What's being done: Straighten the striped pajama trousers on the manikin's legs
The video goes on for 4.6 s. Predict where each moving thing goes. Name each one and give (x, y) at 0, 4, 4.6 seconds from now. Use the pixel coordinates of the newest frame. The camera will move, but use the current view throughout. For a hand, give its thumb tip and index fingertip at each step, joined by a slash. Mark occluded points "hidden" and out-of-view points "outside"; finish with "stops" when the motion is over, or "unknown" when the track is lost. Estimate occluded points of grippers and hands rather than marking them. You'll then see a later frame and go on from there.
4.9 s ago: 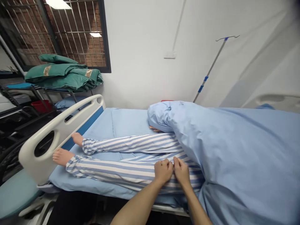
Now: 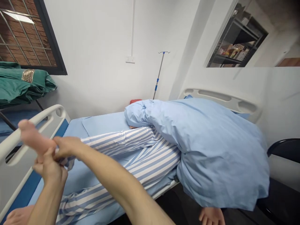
manikin leg in striped pajama trousers: (103, 144) (111, 147) (112, 148)
right hand: (51, 159)/(56, 147) (62, 162)/(57, 160) (61, 162)/(57, 164)

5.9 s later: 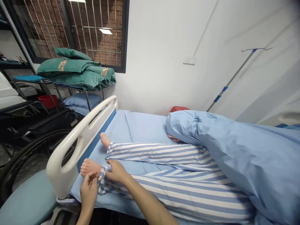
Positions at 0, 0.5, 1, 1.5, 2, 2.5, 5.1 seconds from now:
manikin leg in striped pajama trousers: (159, 191) (158, 193) (155, 193) (168, 190) (204, 206) (155, 197) (150, 188)
left hand: (98, 175)/(96, 171) (100, 188)/(100, 184) (93, 186)/(93, 189) (85, 164)/(87, 160) (114, 153)/(112, 140) (85, 160)/(85, 157) unknown
right hand: (106, 173)/(106, 163) (100, 190)/(103, 169) (98, 187)/(104, 169) (94, 168)/(105, 148) (104, 161)/(116, 138) (88, 193)/(98, 169) (97, 184)/(104, 166)

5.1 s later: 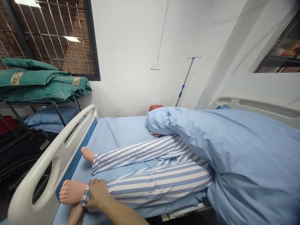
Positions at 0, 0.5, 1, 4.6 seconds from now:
manikin leg in striped pajama trousers: (141, 187) (147, 156) (157, 125) (148, 187)
right hand: (84, 207)/(91, 184) (93, 156)/(99, 139) (167, 84)/(152, 84) outside

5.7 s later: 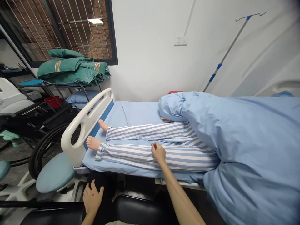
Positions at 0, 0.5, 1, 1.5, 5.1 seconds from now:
left hand: (100, 186)/(93, 181) (101, 185)/(96, 180) (108, 171)/(108, 169) (117, 140)/(117, 144) unknown
right hand: (153, 145)/(153, 146) (154, 146)/(153, 147) (153, 145)/(153, 147) (152, 145)/(153, 147) (113, 136)/(114, 130)

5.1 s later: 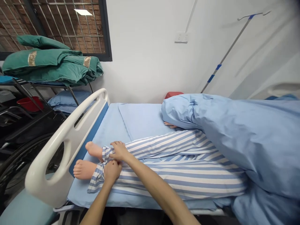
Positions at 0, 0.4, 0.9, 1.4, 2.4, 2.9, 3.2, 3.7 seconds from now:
manikin leg in striped pajama trousers: (149, 146) (146, 148) (152, 141) (157, 127) (161, 125) (157, 133) (159, 128) (162, 124)
right hand: (111, 155)/(112, 146) (161, 157)/(161, 159) (156, 151)/(155, 151) (174, 137)/(171, 135) (180, 140)/(172, 132) (169, 140)/(168, 140) (178, 137)/(174, 136) (183, 137)/(177, 133)

